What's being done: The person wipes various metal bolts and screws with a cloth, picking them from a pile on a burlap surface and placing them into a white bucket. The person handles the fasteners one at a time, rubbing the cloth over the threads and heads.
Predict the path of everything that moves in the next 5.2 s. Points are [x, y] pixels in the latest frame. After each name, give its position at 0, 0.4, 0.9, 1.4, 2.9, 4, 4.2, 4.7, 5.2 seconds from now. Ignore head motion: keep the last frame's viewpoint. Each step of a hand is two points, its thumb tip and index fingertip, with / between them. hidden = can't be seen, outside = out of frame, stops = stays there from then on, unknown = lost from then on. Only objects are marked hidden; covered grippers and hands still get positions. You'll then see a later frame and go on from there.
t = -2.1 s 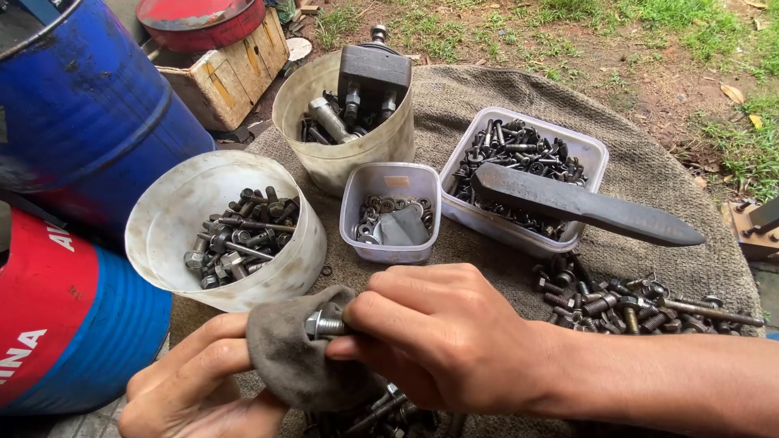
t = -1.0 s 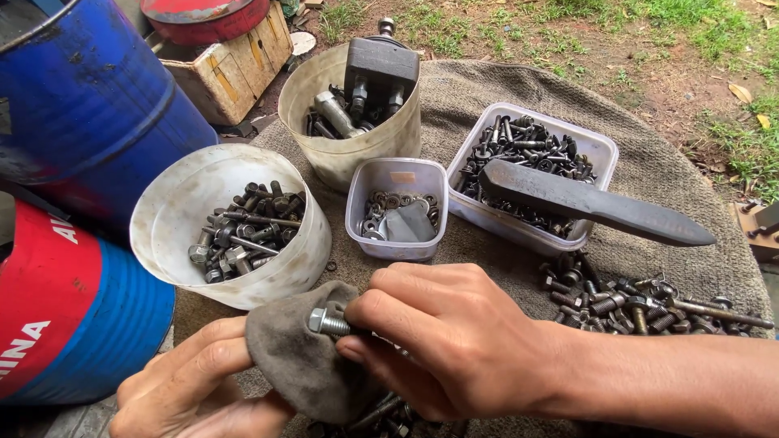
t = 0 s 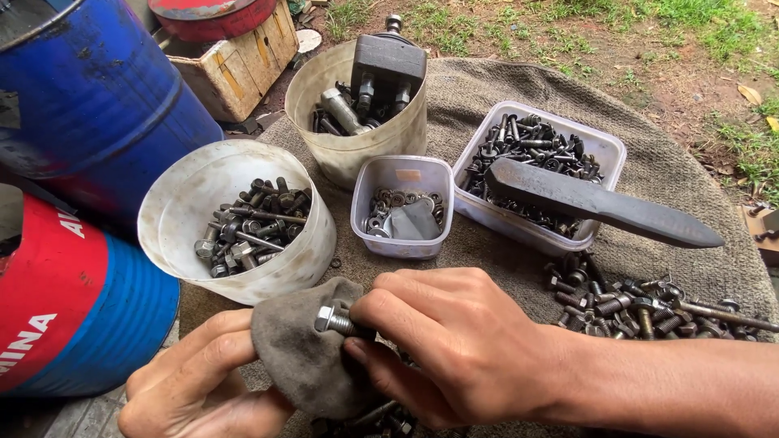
grey-brown cloth rag: [310, 350] [305, 361] [299, 346] [297, 359] [302, 365] [354, 372] [356, 370] [346, 363] [263, 354]
left hand: [289, 361]/[285, 336] [296, 334]/[285, 343] [311, 347]/[288, 346] [243, 371]/[275, 347] [288, 358]/[279, 348] [344, 342]/[346, 346] [349, 347]/[354, 340] [329, 332]/[332, 347] [202, 333]/[233, 293]
right hand: [350, 349]/[361, 332] [349, 370]/[373, 348] [362, 354]/[362, 340] [343, 364]/[360, 343] [345, 368]/[367, 350] [347, 364]/[384, 368] [381, 396]/[418, 375] [366, 305]/[383, 300] [419, 342]/[415, 347]

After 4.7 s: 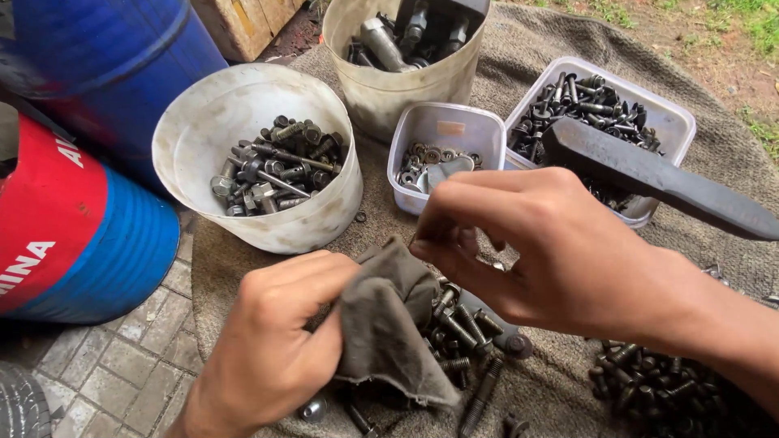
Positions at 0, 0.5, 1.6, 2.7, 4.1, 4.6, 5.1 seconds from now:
grey-brown cloth rag: [385, 322] [285, 304] [330, 304] [347, 295] [354, 328] [371, 332] [398, 334]
dark steel flange bolt: hidden hidden hidden [393, 264] [403, 335] hidden hidden
left hand: [370, 289]/[368, 305] [224, 276]/[254, 237] [328, 247]/[329, 240] [359, 290]/[338, 267] [371, 313]/[346, 345] [401, 326]/[365, 348] [426, 367]/[399, 336]
right hand: [416, 263]/[435, 260] [454, 308]/[448, 313] [421, 292]/[425, 285] [420, 268]/[421, 248] [428, 317]/[409, 304] [422, 337]/[466, 325] [416, 378]/[485, 337]

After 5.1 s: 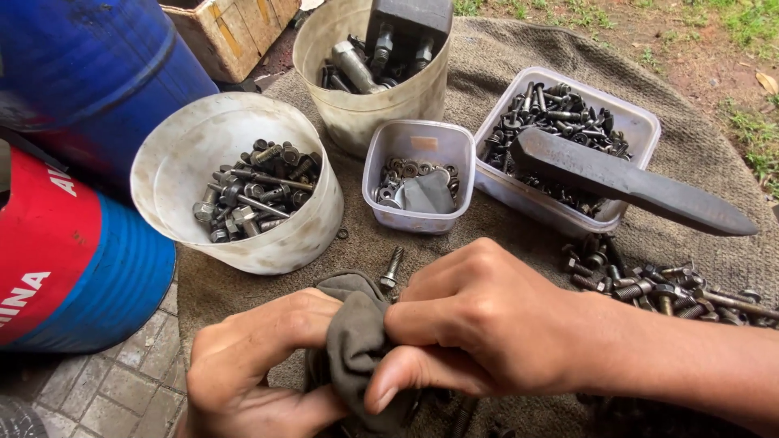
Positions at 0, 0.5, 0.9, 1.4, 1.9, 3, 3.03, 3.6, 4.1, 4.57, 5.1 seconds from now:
grey-brown cloth rag: [359, 347] [320, 344] [336, 332] [345, 328] [341, 363] [344, 366] [342, 364] [315, 312] [355, 312] [327, 351] [303, 366]
dark steel flange bolt: hidden hidden hidden hidden hidden [379, 341] [378, 336] [373, 305] [208, 151] hidden hidden
left hand: [388, 377]/[363, 349] [338, 367]/[309, 343] [346, 342]/[329, 328] [344, 338]/[340, 336] [324, 406]/[302, 391] [310, 316]/[314, 340] [304, 313]/[312, 333] [246, 262]/[248, 247] [345, 304]/[347, 293] [292, 290]/[310, 278] [199, 353]/[190, 383]
right hand: [373, 389]/[445, 345] [363, 379]/[326, 279] [368, 329]/[359, 316] [364, 336]/[401, 331] [367, 373]/[383, 361] [377, 301]/[430, 329] [373, 305]/[417, 329] [389, 310]/[408, 320] [326, 257]/[324, 228] [481, 358]/[444, 351] [473, 377]/[463, 357]

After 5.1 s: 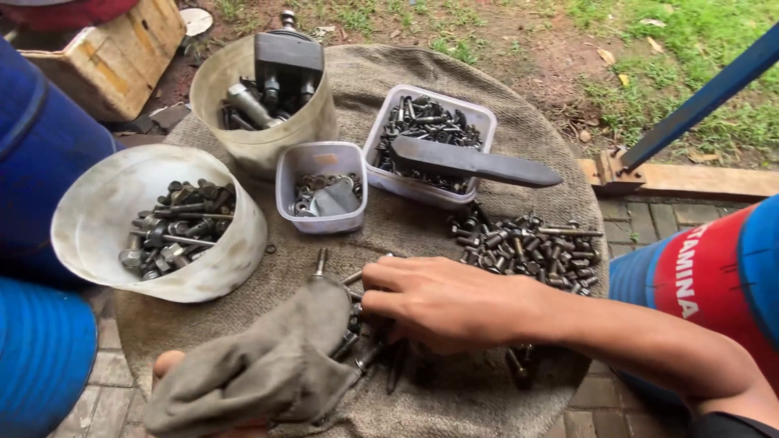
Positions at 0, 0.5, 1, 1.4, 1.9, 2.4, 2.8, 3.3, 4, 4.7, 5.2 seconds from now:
grey-brown cloth rag: [262, 363] [302, 374] [341, 378] [337, 347] [339, 235] [367, 214] [346, 206] [350, 201] [390, 163] [375, 202] [364, 170]
left hand: [164, 375]/[162, 403] [261, 398]/[255, 397] [357, 433]/[354, 387] [329, 420]/[356, 403] [323, 204]/[320, 186] [357, 201]/[355, 186] [331, 193]/[328, 191] [328, 184]/[310, 170] [387, 147]/[376, 131] [350, 169]/[357, 172] [333, 142]/[332, 162]
right hand: [392, 325]/[382, 313] [404, 386]/[392, 375] [406, 405]/[386, 395] [397, 427]/[382, 410] [380, 208]/[373, 200] [374, 191]/[390, 203] [379, 210]/[372, 176] [375, 174]/[368, 156] [407, 141]/[413, 134] [380, 169]/[399, 173] [382, 150]/[386, 149]

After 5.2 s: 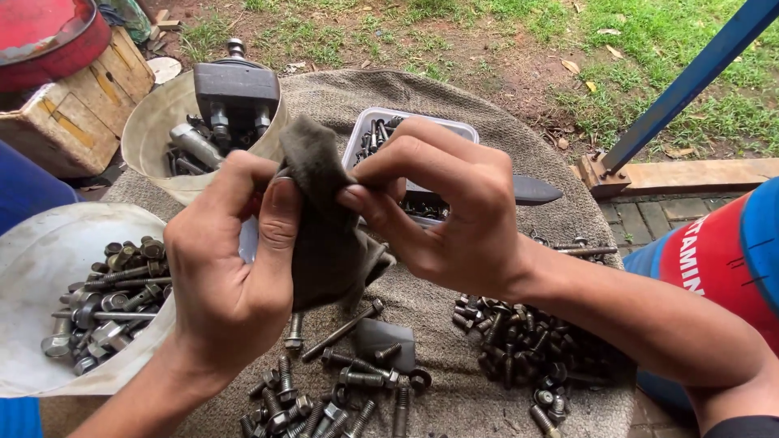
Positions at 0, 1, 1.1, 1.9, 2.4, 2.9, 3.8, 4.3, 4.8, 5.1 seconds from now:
grey-brown cloth rag: [326, 219] [323, 256] [322, 263] [322, 232] [331, 245] [330, 246] [347, 260] [322, 253] [316, 249] [328, 252]
left hand: [282, 187]/[287, 211] [310, 221]/[307, 245] [315, 234]/[310, 249] [306, 201]/[307, 209] [296, 193]/[310, 218] [297, 190]/[303, 218] [314, 229]/[324, 236] [290, 199]/[289, 242] [267, 195]/[263, 249] [262, 179]/[258, 182]
right hand: [345, 192]/[352, 189] [339, 255]/[359, 246] [338, 263]/[373, 240] [353, 232]/[350, 215] [333, 242]/[325, 168] [344, 222]/[326, 172] [356, 215]/[363, 223] [344, 218]/[336, 189] [349, 231]/[347, 218] [360, 224]/[353, 214]

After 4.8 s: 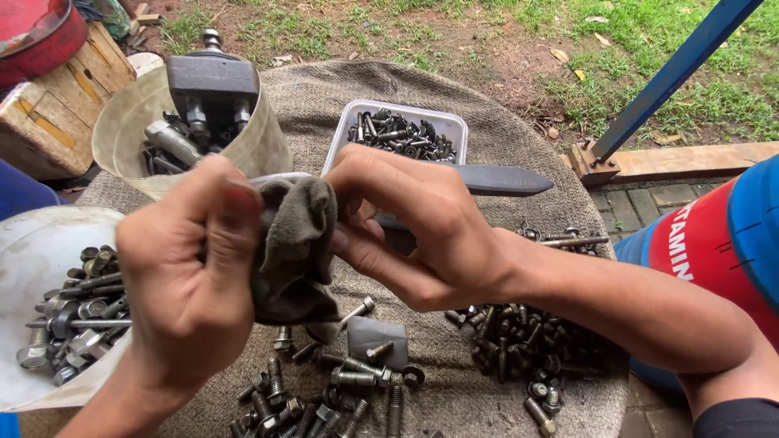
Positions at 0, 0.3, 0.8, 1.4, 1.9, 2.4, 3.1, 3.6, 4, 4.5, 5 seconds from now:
grey-brown cloth rag: [296, 249] [307, 253] [314, 249] [318, 249] [317, 251] [316, 254] [328, 257] [328, 256] [322, 293] [349, 297] [334, 250]
left hand: [240, 194]/[241, 251] [234, 177]/[233, 180] [291, 224]/[298, 224] [281, 221]/[281, 210] [289, 222]/[278, 222] [293, 219]/[276, 224] [293, 226]/[299, 220] [289, 224]/[311, 246] [281, 266]/[310, 285] [301, 284]/[319, 251] [293, 221]/[307, 237]
right hand: [329, 229]/[327, 216] [340, 223]/[334, 211] [337, 222]/[329, 204] [332, 222]/[323, 199] [333, 226]/[323, 203] [335, 228]/[322, 203] [337, 215]/[334, 209] [348, 232]/[335, 223] [354, 247]/[336, 246] [351, 217]/[296, 245] [354, 188]/[344, 216]

